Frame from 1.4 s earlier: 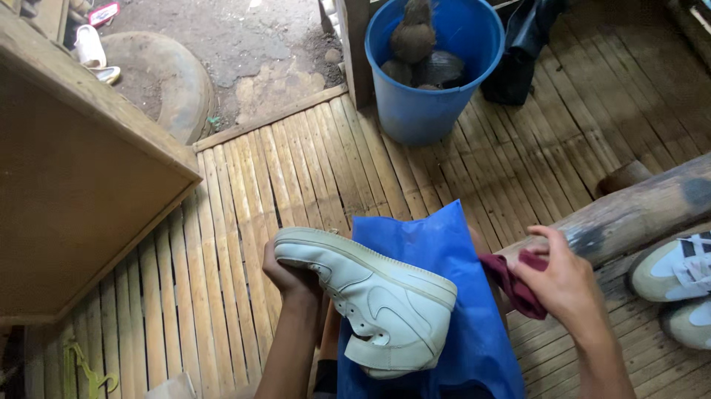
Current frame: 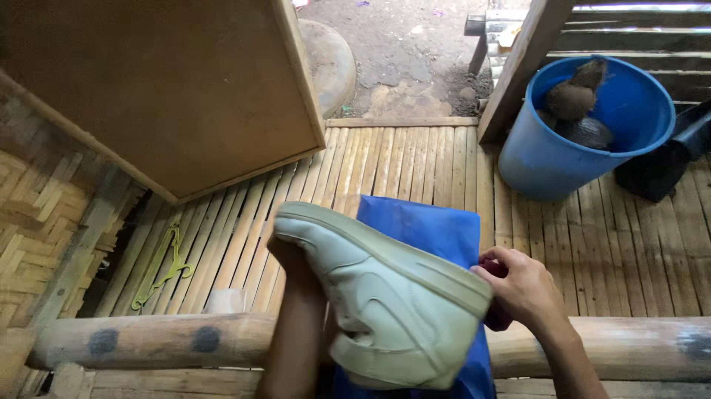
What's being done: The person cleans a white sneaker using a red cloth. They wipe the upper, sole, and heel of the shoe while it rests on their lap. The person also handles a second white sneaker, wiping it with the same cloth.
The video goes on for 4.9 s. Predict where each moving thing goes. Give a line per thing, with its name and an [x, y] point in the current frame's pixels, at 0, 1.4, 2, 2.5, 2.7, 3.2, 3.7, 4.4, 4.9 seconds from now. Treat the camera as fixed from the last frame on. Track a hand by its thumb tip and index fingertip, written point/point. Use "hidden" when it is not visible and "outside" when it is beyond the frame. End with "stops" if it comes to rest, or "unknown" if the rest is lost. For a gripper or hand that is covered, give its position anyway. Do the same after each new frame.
white high-top sneaker: [389, 297] [390, 296] [377, 266] [379, 256] [378, 249] [376, 248] [377, 250] [382, 251] [395, 256]
dark red cloth: [495, 293] [450, 242] [411, 229] [397, 236] [392, 232] [392, 232] [389, 228] [390, 226] [409, 225]
blue fabric bag: [428, 266] [428, 266] [428, 266] [365, 296] [366, 295] [376, 300] [381, 306] stops
left hand: [291, 234]/[318, 225] [294, 237]/[319, 225] [292, 245]/[304, 234] [394, 351]/[384, 320] [374, 335]/[375, 321] [340, 344]/[354, 338] [337, 299]/[334, 295] [345, 220]/[345, 224] [351, 218]/[344, 228]
right hand: [473, 269]/[484, 259] [451, 213]/[460, 196] [400, 235]/[412, 204] [383, 291]/[399, 223] [375, 286]/[390, 218] [383, 276]/[381, 212] [388, 280]/[376, 214] [392, 240]/[396, 226] [405, 229]/[405, 222]

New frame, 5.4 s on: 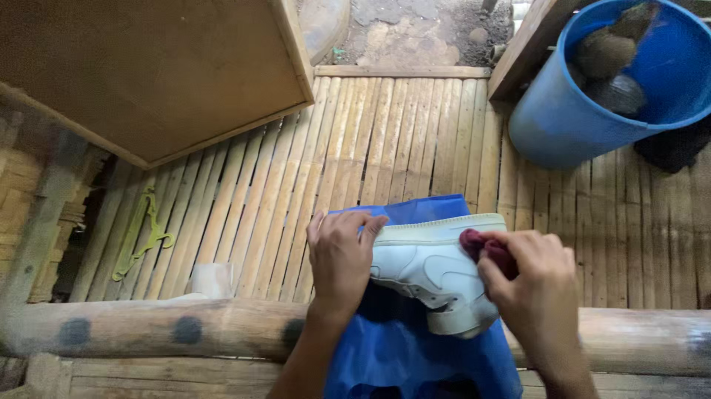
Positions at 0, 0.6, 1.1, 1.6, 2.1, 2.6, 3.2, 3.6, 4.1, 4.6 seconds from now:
white high-top sneaker: [431, 266] [422, 268] [432, 270] [432, 266] [412, 257] [410, 270] [411, 270] [429, 267] stops
dark red cloth: [487, 249] [446, 265] [479, 272] [482, 311] [432, 268] [414, 239] [422, 234] [482, 225] [503, 252] [511, 262]
left hand: [382, 218]/[374, 226] [370, 217]/[362, 238] [372, 215]/[362, 227] [371, 214]/[357, 231] [369, 212]/[357, 229] stops
right hand: [481, 260]/[485, 239] [442, 282]/[450, 258] [466, 282]/[472, 254] [459, 314]/[459, 292] [427, 276]/[429, 254] [406, 241]/[410, 230] [417, 234]/[422, 229] [460, 228]/[467, 216] [478, 254]/[481, 240] [493, 262]/[495, 249]

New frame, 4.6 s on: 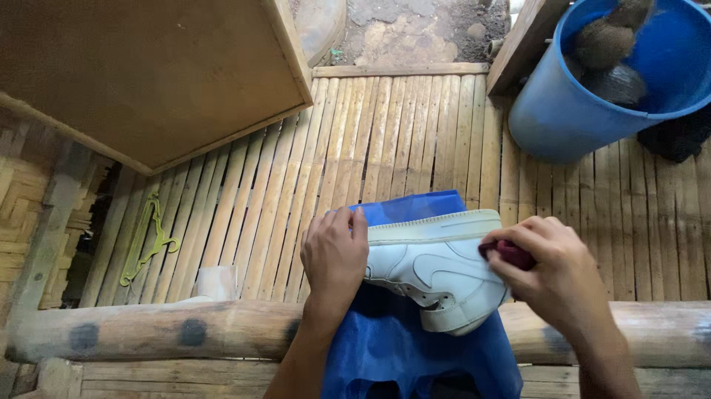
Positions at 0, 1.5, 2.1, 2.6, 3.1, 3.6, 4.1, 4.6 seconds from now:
white high-top sneaker: [427, 264] [421, 266] [409, 266] [423, 264] [422, 267] [425, 263] [427, 267] [415, 269]
dark red cloth: [507, 254] [448, 250] [416, 242] [441, 227] [461, 229] [492, 230] [468, 230] [425, 236]
right hand: [489, 255]/[490, 242] [437, 256]/[441, 240] [410, 254]/[410, 235] [427, 239]/[430, 224] [449, 229]/[454, 221] [473, 234]/[476, 223] [458, 234]/[466, 226] [416, 247]/[422, 234]

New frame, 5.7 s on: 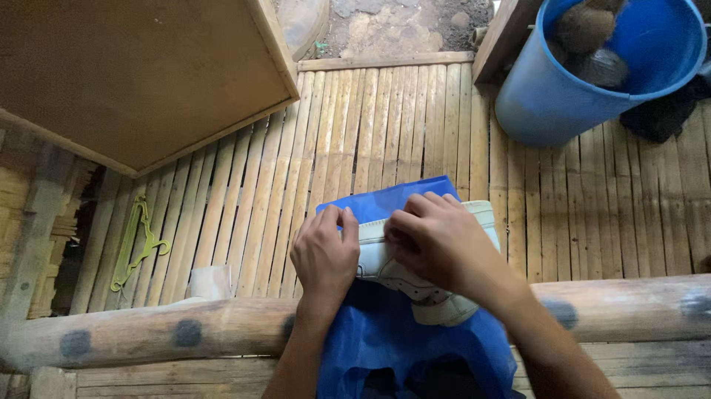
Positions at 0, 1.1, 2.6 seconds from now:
dark red cloth: [400, 238] [428, 222] [409, 219]
right hand: [392, 246]/[395, 234] [418, 231]/[422, 221] [403, 227]/[411, 218]

